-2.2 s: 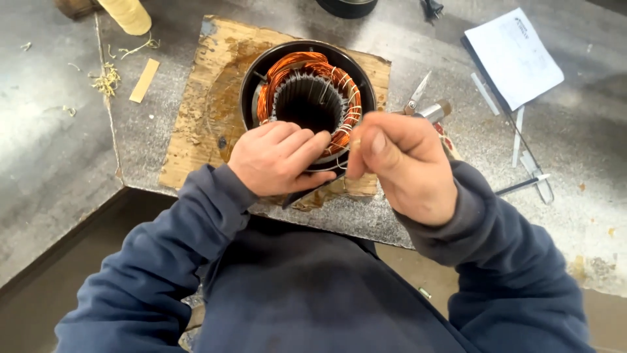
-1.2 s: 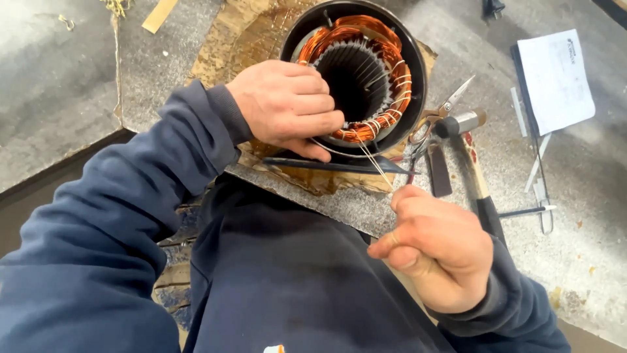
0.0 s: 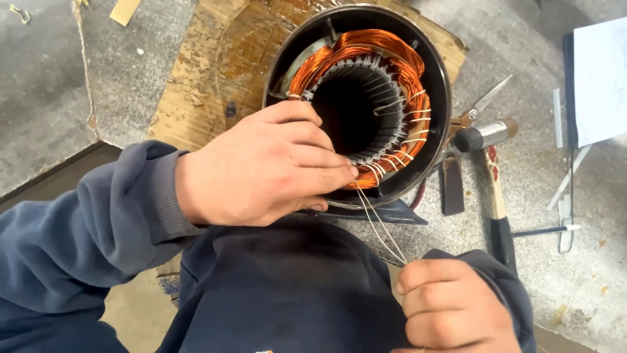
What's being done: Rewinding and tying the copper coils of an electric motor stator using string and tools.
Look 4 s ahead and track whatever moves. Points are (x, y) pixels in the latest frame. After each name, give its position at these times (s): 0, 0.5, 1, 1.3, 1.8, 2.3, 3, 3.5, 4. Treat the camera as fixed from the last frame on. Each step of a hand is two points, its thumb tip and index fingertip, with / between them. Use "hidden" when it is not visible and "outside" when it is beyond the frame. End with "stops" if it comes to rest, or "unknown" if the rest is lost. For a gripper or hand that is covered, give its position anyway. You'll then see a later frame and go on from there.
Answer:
white lacing string: (380, 227) (419, 257) (379, 210) (399, 213) (357, 197) (372, 211) (376, 216) (395, 221) (417, 190)
left hand: (322, 212)/(352, 177) (322, 203)/(349, 167) (315, 208)/(349, 172) (318, 211)/(340, 174) (327, 179)/(312, 173) (355, 236)/(345, 169) (367, 206)/(371, 175) (357, 205)/(355, 194) (383, 174)/(385, 174)
right hand: outside/(410, 344) (539, 320)/(478, 269) (400, 239)/(429, 225) (413, 224)/(383, 242) (418, 247)/(398, 259) (472, 197)/(430, 227) (409, 242)/(398, 255) (560, 174)/(528, 170) (451, 210)/(464, 184)

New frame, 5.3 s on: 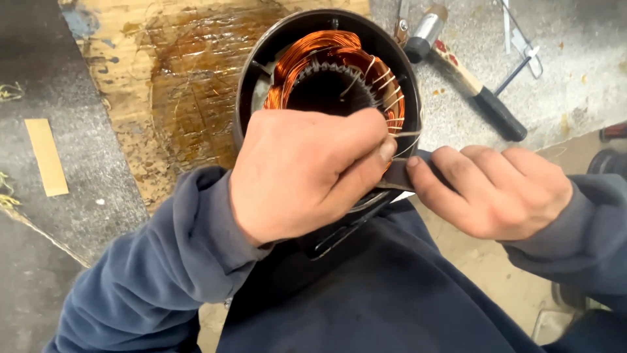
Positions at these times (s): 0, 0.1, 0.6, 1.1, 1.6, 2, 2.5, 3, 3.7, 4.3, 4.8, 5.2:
white lacing string: (406, 137) (404, 141) (393, 116) (389, 122) (382, 135) (388, 160) (366, 144) (366, 142) (354, 127) (428, 136) (510, 184) (510, 178)
flat dark rectangular tool: (404, 173) (402, 171) (407, 167) (389, 206) (460, 207) (417, 192) (405, 207) (410, 203) hidden hidden hidden hidden
left hand: (392, 150)/(364, 153) (388, 155)/(361, 158) (357, 175)/(355, 177) (344, 176)/(342, 176) (330, 174)/(325, 183) (354, 212)/(351, 216) (327, 167)/(321, 180) (325, 166)/(317, 180) (302, 165)/(308, 176) (395, 169)/(392, 177) (483, 210)/(451, 210) (442, 207)/(416, 185)
right hand: (434, 163)/(419, 151) (431, 162)/(417, 153) (428, 184)/(423, 172) (402, 204)/(440, 195) (545, 208)/(487, 196) (468, 138)/(468, 123) (484, 163)/(440, 187) (498, 166)/(455, 199) (468, 202)/(430, 223) (433, 90)/(435, 83) (479, 201)/(463, 138) (613, 205)/(503, 205)

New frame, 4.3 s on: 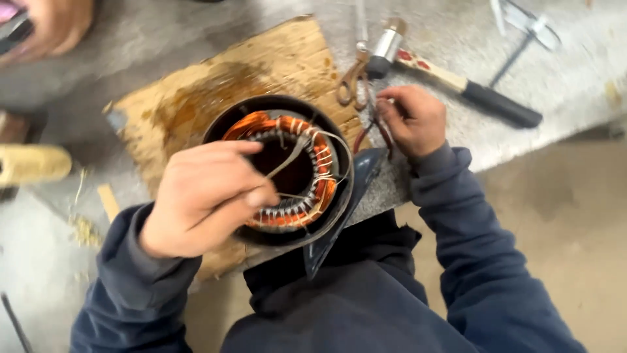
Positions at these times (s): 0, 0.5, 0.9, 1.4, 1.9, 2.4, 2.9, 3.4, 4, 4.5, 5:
white lacing string: (292, 159) (378, 192) (359, 187) (304, 240) (291, 243) (313, 227) (339, 244) (330, 236) (319, 240) (295, 219) (294, 217)
left hand: (257, 189)/(263, 196) (353, 218)/(328, 220) (333, 218)/(304, 200) (312, 225)/(270, 196) (296, 232)/(264, 201) (291, 235)/(261, 200) (290, 239)/(260, 203) (290, 236)/(260, 202) (290, 237)/(261, 200) (289, 233)/(260, 197) (294, 230)/(264, 198)
right hand: (380, 107)/(382, 101) (358, 210)/(343, 155) (395, 204)/(372, 212) (375, 237)/(404, 235) (354, 329)/(383, 297) (392, 330)/(388, 270) (280, 191)/(264, 176) (292, 191)/(279, 186) (286, 194)/(274, 176) (314, 218)/(317, 205) (320, 235)/(309, 241)

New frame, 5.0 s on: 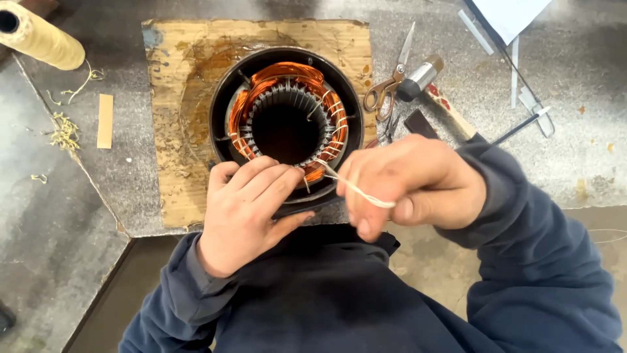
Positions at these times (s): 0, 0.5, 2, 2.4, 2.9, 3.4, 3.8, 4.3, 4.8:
white lacing string: (355, 188) (345, 148) (373, 157) (400, 141) (396, 158) (404, 172) (406, 195) (307, 211) (301, 220)
left hand: (310, 214)/(298, 171) (311, 217)/(301, 173) (357, 183)/(341, 193) (354, 175)/(341, 185) (350, 175)/(327, 180) (361, 205)/(339, 199) (358, 239)/(338, 222) (321, 206)/(311, 162) (320, 197)/(305, 172)
right hand: (384, 211)/(355, 218) (396, 148)/(358, 143) (405, 84)/(387, 86) (321, 158)/(278, 82) (304, 148)/(275, 99) (322, 188)/(308, 158) (325, 209)/(308, 174) (351, 196)/(363, 211) (363, 201)/(384, 216)

